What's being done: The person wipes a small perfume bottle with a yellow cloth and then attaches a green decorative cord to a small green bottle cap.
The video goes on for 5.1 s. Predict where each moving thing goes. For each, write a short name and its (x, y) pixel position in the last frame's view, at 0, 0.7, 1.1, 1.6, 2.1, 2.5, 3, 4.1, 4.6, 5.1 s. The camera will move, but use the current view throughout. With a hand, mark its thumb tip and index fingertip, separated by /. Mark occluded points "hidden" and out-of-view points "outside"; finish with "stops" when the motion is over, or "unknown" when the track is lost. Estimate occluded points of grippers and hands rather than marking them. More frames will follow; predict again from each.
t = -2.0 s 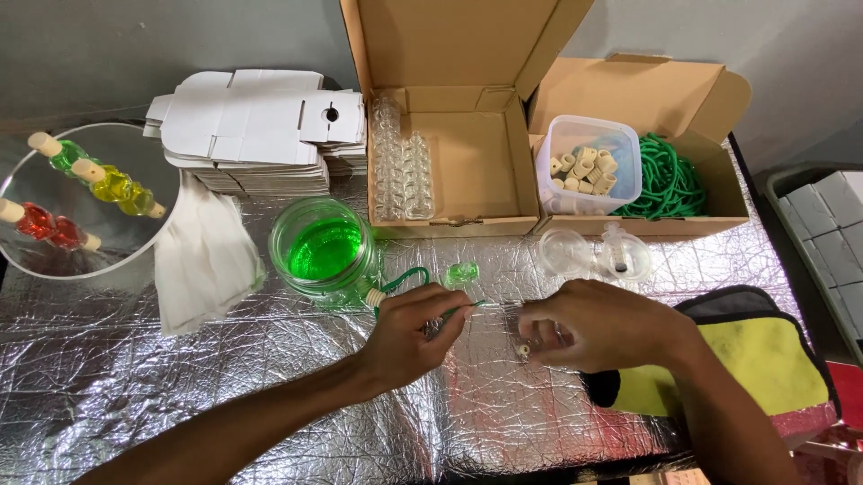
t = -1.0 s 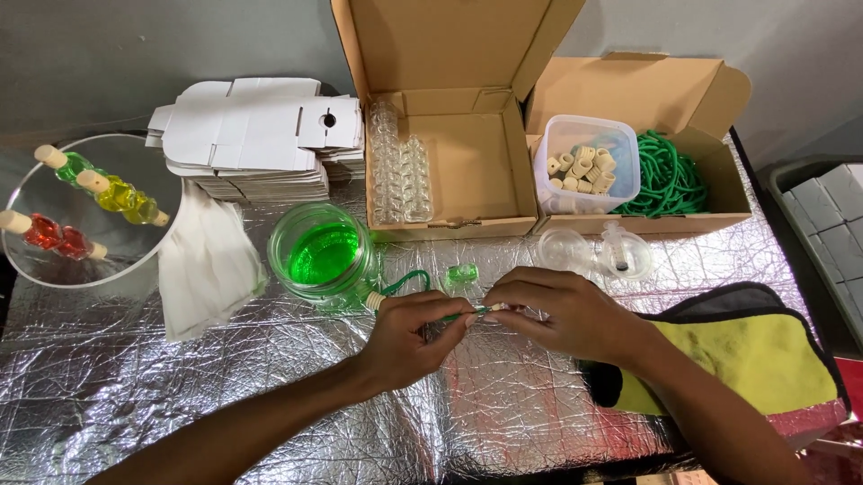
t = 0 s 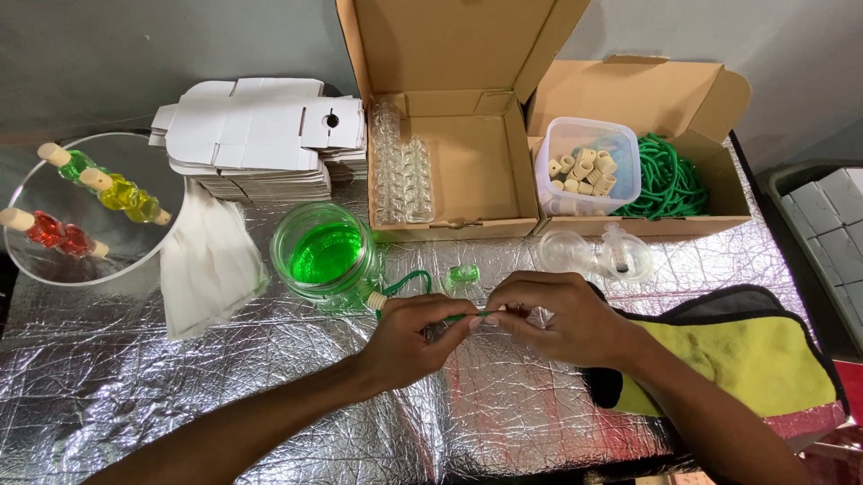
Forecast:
green cord: (417, 275) (414, 274) (415, 274) (415, 276) (415, 277) (415, 277) (417, 278) (412, 276) (402, 284) (412, 275)
small wooden bead: (494, 314) (493, 307) (491, 309) (486, 315) (483, 319) hidden hidden (478, 318) (471, 314) (472, 314)
left hand: (470, 318)/(482, 310) (468, 314)/(481, 304) (468, 314)/(481, 306) (472, 321)/(483, 319) (469, 325)/(486, 318) (469, 328)/(485, 318) (469, 331)/(487, 321) (464, 315)/(476, 301) (468, 319)/(467, 282) (474, 320)/(479, 303)
right hand: (498, 316)/(486, 312) (494, 317)/(487, 302) (492, 316)/(487, 303) (492, 318)/(482, 308) (488, 323)/(482, 318) (482, 328)/(489, 329) (482, 330)/(487, 334) (485, 319)/(473, 317) (484, 312)/(469, 308) (483, 313)/(472, 308)

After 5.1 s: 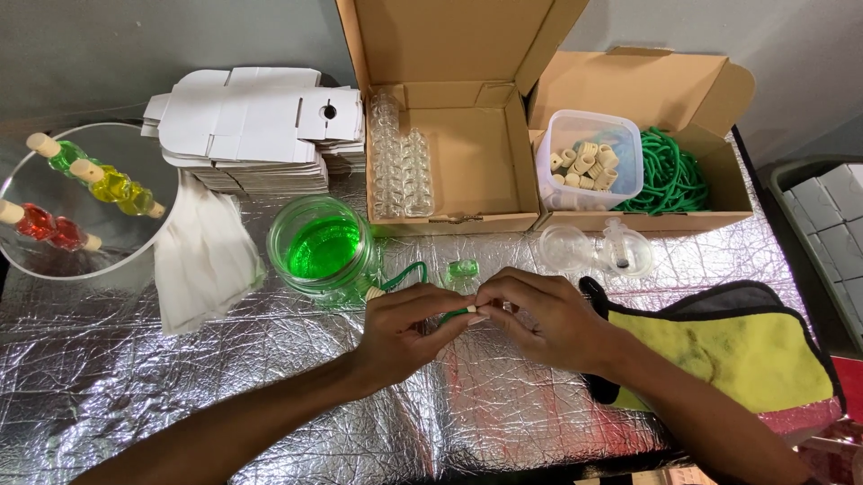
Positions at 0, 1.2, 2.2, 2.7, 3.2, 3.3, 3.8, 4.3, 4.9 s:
green cord: (411, 269) (573, 256) (496, 314) (513, 312) (478, 309) (501, 301) (507, 290) (512, 298) (518, 293)
ribbed wooden bottle cap: (374, 292) (447, 319) (446, 312) (456, 307) (460, 311) (462, 310) (457, 296) stops
left hand: (474, 315)/(479, 297) (477, 324)/(470, 309) (441, 306)/(469, 261) (451, 302)/(454, 298) (458, 304)/(460, 311) (458, 303)/(458, 309) (455, 299)/(449, 299) (464, 306)/(459, 298) (459, 306)/(459, 293)
right hand: (484, 308)/(472, 302) (695, 201)/(690, 211) (473, 335)/(468, 295) (484, 312)/(476, 309) (495, 306)/(493, 309) (495, 303)/(493, 310) (489, 301)/(481, 295) (489, 308)/(476, 295) (491, 304)/(483, 298)

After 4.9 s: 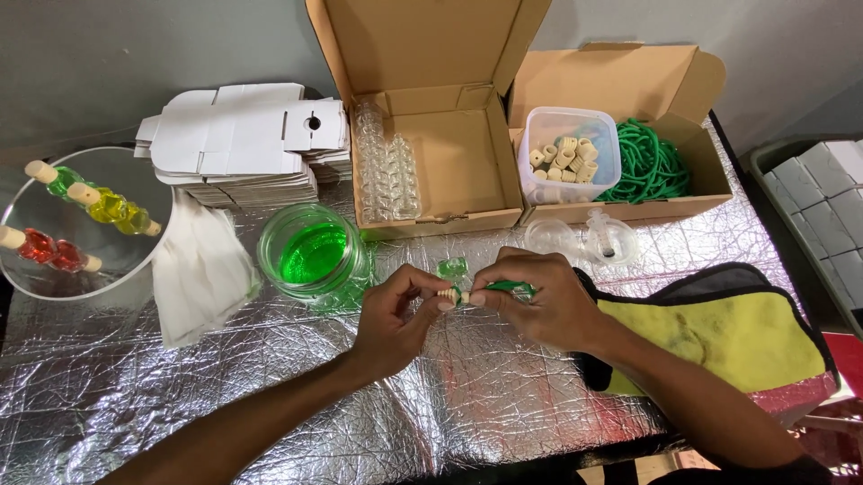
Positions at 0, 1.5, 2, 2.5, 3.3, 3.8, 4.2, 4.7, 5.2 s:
green cord: (503, 286) (523, 278) (512, 272) (500, 272) (490, 282) (505, 279) (506, 275) (509, 283) (509, 286)
ribbed wooden bottle cap: (448, 295) (487, 272) (480, 266) (478, 269) (469, 283) (470, 274) (473, 271) (476, 281) (468, 276)
small wooden bead: (465, 296) (505, 271) (497, 265) (494, 264) (489, 269) stops
left hand: (448, 302)/(447, 290) (454, 292)/(428, 264) (447, 284)/(446, 266) (444, 282)/(445, 257) (432, 273)/(446, 266) (439, 281)/(442, 263) (447, 287)/(447, 269) (447, 298)/(442, 274) (434, 279)/(426, 253)
right hand: (477, 297)/(469, 292) (486, 284)/(474, 263) (484, 274)/(473, 256) (485, 274)/(468, 258) (474, 285)/(456, 279) (474, 279)/(464, 260) (474, 274)/(467, 260) (478, 275)/(475, 286) (472, 319)/(466, 263)

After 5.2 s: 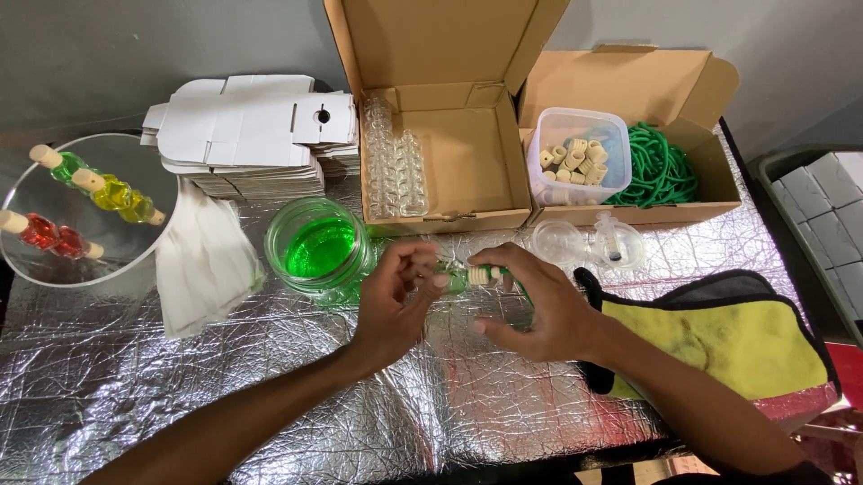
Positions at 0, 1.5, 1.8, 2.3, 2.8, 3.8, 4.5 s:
small wooden bead: (495, 272) (505, 285) (504, 287) (503, 286) (502, 285) (501, 289) (501, 281)
small glass bottle of green perfume: (452, 279) (463, 289) stops
left hand: (442, 278)/(434, 252) (456, 302)/(447, 276) (446, 281)/(465, 261) (461, 314)/(467, 283) (459, 295)/(466, 280) (443, 281)/(462, 274) (467, 318)/(465, 270)
right hand: (479, 320)/(475, 263) (484, 292)/(481, 280) (484, 294)/(482, 283) (485, 292)/(483, 284) (482, 292)/(481, 281) (483, 297)/(480, 285) (483, 289)/(482, 276)

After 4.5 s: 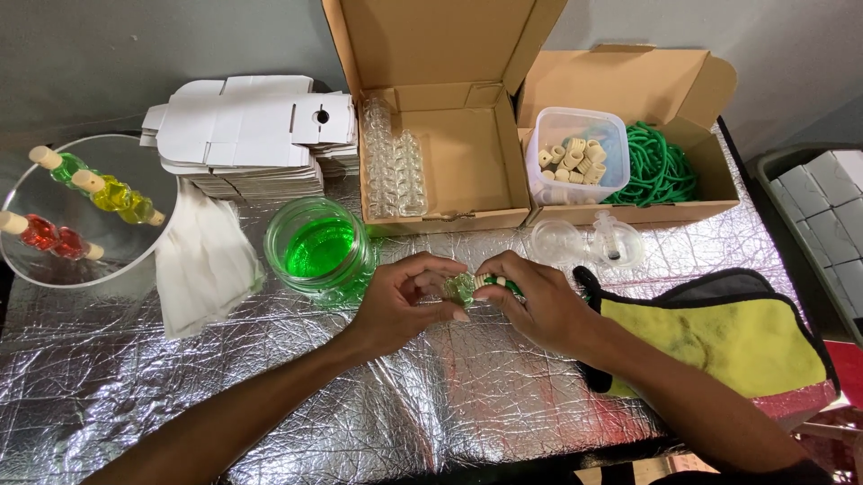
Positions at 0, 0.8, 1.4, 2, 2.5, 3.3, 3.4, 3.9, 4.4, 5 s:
green cord: (511, 286) (515, 293) (512, 312) (515, 313) (508, 283) (512, 287) (511, 283) (537, 269) (467, 265) (481, 308)
ribbed wooden bottle cap: (481, 282) (482, 285) (485, 305) (486, 311) (478, 285) (474, 299) (474, 303) (475, 329) (459, 301) (466, 318)
small wooden bead: (500, 280) (499, 286) (502, 306) (504, 308) (496, 303) (483, 294) (482, 301) (483, 326) (455, 299) (469, 307)
small glass bottle of green perfume: (460, 287) (458, 284) (462, 305) (463, 316) (457, 288) (461, 300) (460, 304) (459, 326) (468, 307) (467, 331)
left hand: (466, 318)/(464, 270) (456, 304)/(466, 273) (465, 331)/(462, 297) (473, 326)/(461, 309) (452, 287)/(461, 272) (472, 310)/(483, 288) (473, 312)/(486, 291) (476, 340)/(484, 321) (464, 308)/(468, 289) (474, 327)/(480, 315)
right hand: (482, 288)/(481, 276) (482, 292)/(488, 296) (486, 305)/(499, 321) (486, 308)/(507, 332) (486, 276)/(495, 300) (493, 282)/(492, 306) (497, 277)/(497, 302) (603, 204)/(589, 243) (509, 275)/(518, 301) (477, 320)/(461, 292)

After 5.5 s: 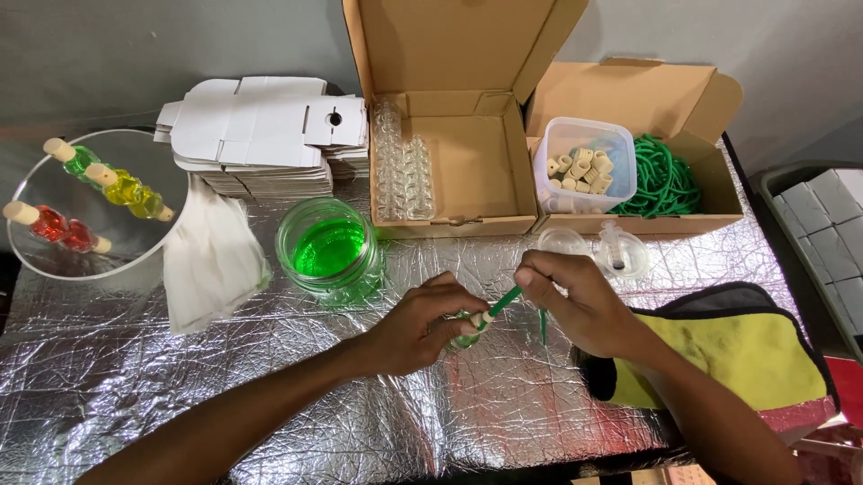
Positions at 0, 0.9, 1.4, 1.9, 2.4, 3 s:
green cord: (510, 296) (529, 302) (473, 267) (472, 259) (473, 267) (467, 270)
ribbed wooden bottle cap: (477, 321) (476, 372) (465, 303) (465, 284) (468, 297) (466, 311)
small wooden bead: (487, 317) (481, 375) (461, 300) (460, 284) (464, 292) (461, 306)
small glass bottle of green perfume: (464, 333) (468, 362) (476, 310) (472, 289) (475, 307) (471, 319)
left hand: (476, 321)/(491, 316) (479, 384)/(486, 369) (474, 314)/(476, 299) (463, 295)/(465, 278) (472, 305)/(475, 286) (470, 311)/(487, 298)
right hand: (526, 273)/(517, 296) (587, 228)/(582, 267) (504, 288)/(483, 274) (510, 270)/(504, 274) (480, 320)/(487, 294) (469, 327)/(474, 325)

